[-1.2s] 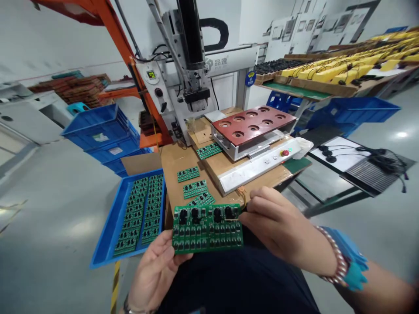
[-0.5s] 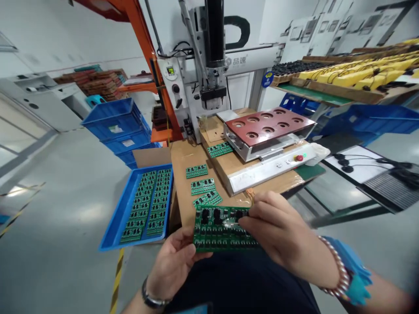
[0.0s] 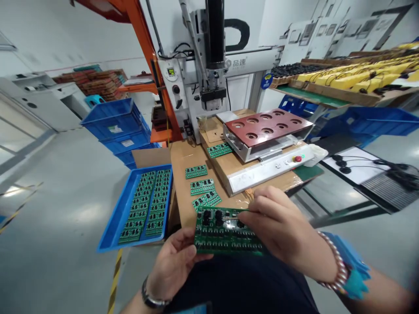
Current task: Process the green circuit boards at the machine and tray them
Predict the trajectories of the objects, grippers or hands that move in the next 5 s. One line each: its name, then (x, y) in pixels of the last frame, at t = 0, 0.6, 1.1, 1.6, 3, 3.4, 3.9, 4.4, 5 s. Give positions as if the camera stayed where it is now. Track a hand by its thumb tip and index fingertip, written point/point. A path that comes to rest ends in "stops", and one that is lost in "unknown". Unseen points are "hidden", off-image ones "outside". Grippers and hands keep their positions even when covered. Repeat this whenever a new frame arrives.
right hand: (251, 220)/(240, 221) (252, 222)/(238, 222) (251, 223)/(237, 224) (255, 229)/(241, 229) (251, 222)/(238, 224) (250, 223)/(240, 226) (253, 217)/(243, 221) (252, 221)/(242, 225) (249, 228)/(239, 232)

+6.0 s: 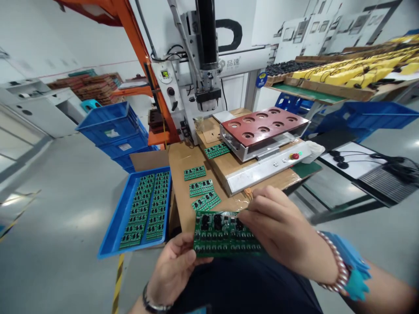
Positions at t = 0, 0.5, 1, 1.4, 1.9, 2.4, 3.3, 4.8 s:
thin wooden stick: (234, 215) (230, 219) (221, 222) (221, 226) (218, 225) (218, 224) (217, 228) (219, 231)
right hand: (249, 218)/(239, 222) (250, 223)/(238, 226) (239, 225)/(231, 231) (239, 228)/(231, 233) (237, 226)/(227, 232) (235, 228)/(229, 232) (232, 231)/(228, 235) (236, 234)/(231, 238)

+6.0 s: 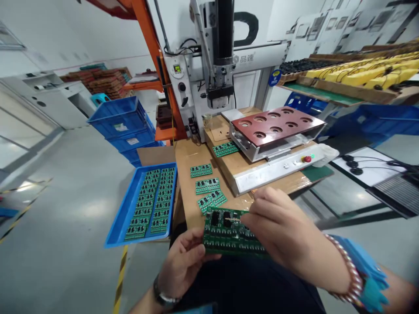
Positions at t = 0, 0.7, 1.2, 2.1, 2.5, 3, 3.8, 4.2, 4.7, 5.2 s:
green circuit board: (237, 231) (188, 156) (192, 155) stops
green circuit board: (201, 170) (201, 170) (201, 170) (198, 183) (244, 232) (245, 246) (245, 247) (246, 246) stops
thin wooden stick: (234, 219) (241, 179) (238, 178) (243, 198) (243, 223) (238, 229) (242, 218) (241, 218) (235, 228) (234, 230)
left hand: (206, 247)/(208, 234) (178, 158)/(179, 158) unknown
right hand: (254, 223)/(249, 232) (250, 184)/(245, 181) (246, 182)/(241, 180) (259, 202)/(253, 200) (267, 226)/(254, 227) (261, 232)/(249, 234) (263, 225)/(251, 229) (262, 227)/(250, 230) (256, 232)/(246, 233) (255, 234)/(245, 237)

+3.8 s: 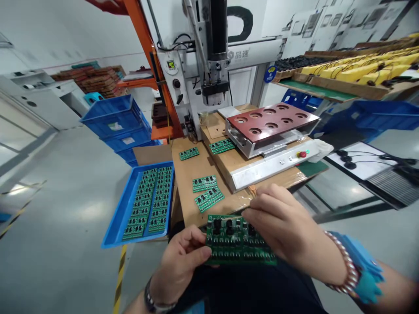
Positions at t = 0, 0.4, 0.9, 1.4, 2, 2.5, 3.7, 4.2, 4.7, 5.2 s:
thin wooden stick: (236, 212) (235, 212) (229, 222) (228, 224) (227, 228) (227, 227) (233, 226) (236, 213) (235, 220) (234, 220)
right hand: (257, 218)/(245, 223) (255, 220)/(244, 224) (250, 225)/(240, 226) (248, 227)/(239, 230) (250, 230)/(239, 234) (249, 229)/(240, 233) (254, 226)/(243, 231) stops

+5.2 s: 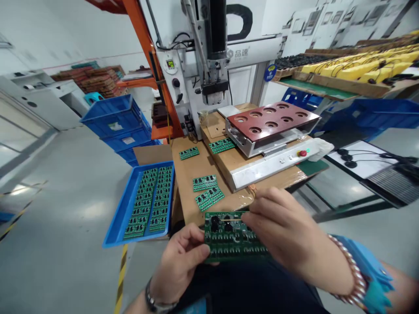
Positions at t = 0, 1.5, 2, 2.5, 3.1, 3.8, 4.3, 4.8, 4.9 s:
green circuit board: (237, 235) (237, 236) (239, 236) (238, 236) (239, 237) (239, 236) (236, 235) (230, 223) (220, 210)
thin wooden stick: (234, 219) (233, 217) (230, 221) (227, 228) (229, 224) (232, 222) (231, 226) (230, 215) (232, 206)
left hand: (211, 249)/(201, 246) (211, 248)/(201, 246) (211, 248)/(204, 245) (211, 247)/(204, 244) (212, 250)/(204, 247) (211, 248)/(201, 244) (210, 246)/(200, 242) (204, 230)/(196, 229) (195, 216)/(189, 217)
right hand: (256, 223)/(245, 227) (255, 220)/(246, 227) (250, 222)/(244, 227) (249, 233)/(240, 235) (251, 227)/(242, 229) (253, 225)/(245, 230) (252, 228)/(244, 233) (251, 215)/(243, 223) (250, 207)/(242, 212)

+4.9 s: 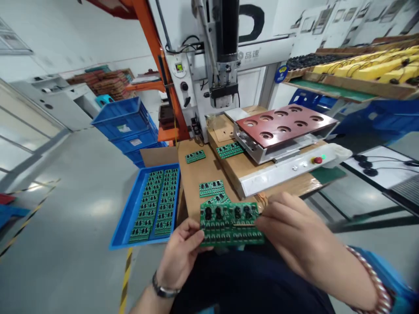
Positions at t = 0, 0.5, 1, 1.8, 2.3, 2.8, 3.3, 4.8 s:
green circuit board: (231, 224) (226, 209) (236, 231) (246, 249) (245, 246) (244, 245) stops
thin wooden stick: (246, 224) (233, 200) (242, 219) (253, 231) (248, 235) (246, 236) (246, 241) (251, 228)
left hand: (205, 230)/(197, 229) (202, 216)/(195, 216) (208, 239)/(199, 240) (215, 260)/(201, 258) (215, 257)/(202, 254) (215, 257)/(204, 253) (217, 257)/(204, 253) (213, 254)/(201, 252)
right hand: (268, 227)/(258, 232) (250, 201)/(244, 205) (263, 220)/(254, 224) (273, 233)/(265, 239) (273, 241)/(263, 246) (271, 245)/(259, 246) (270, 250)/(261, 250) (274, 235)/(266, 238)

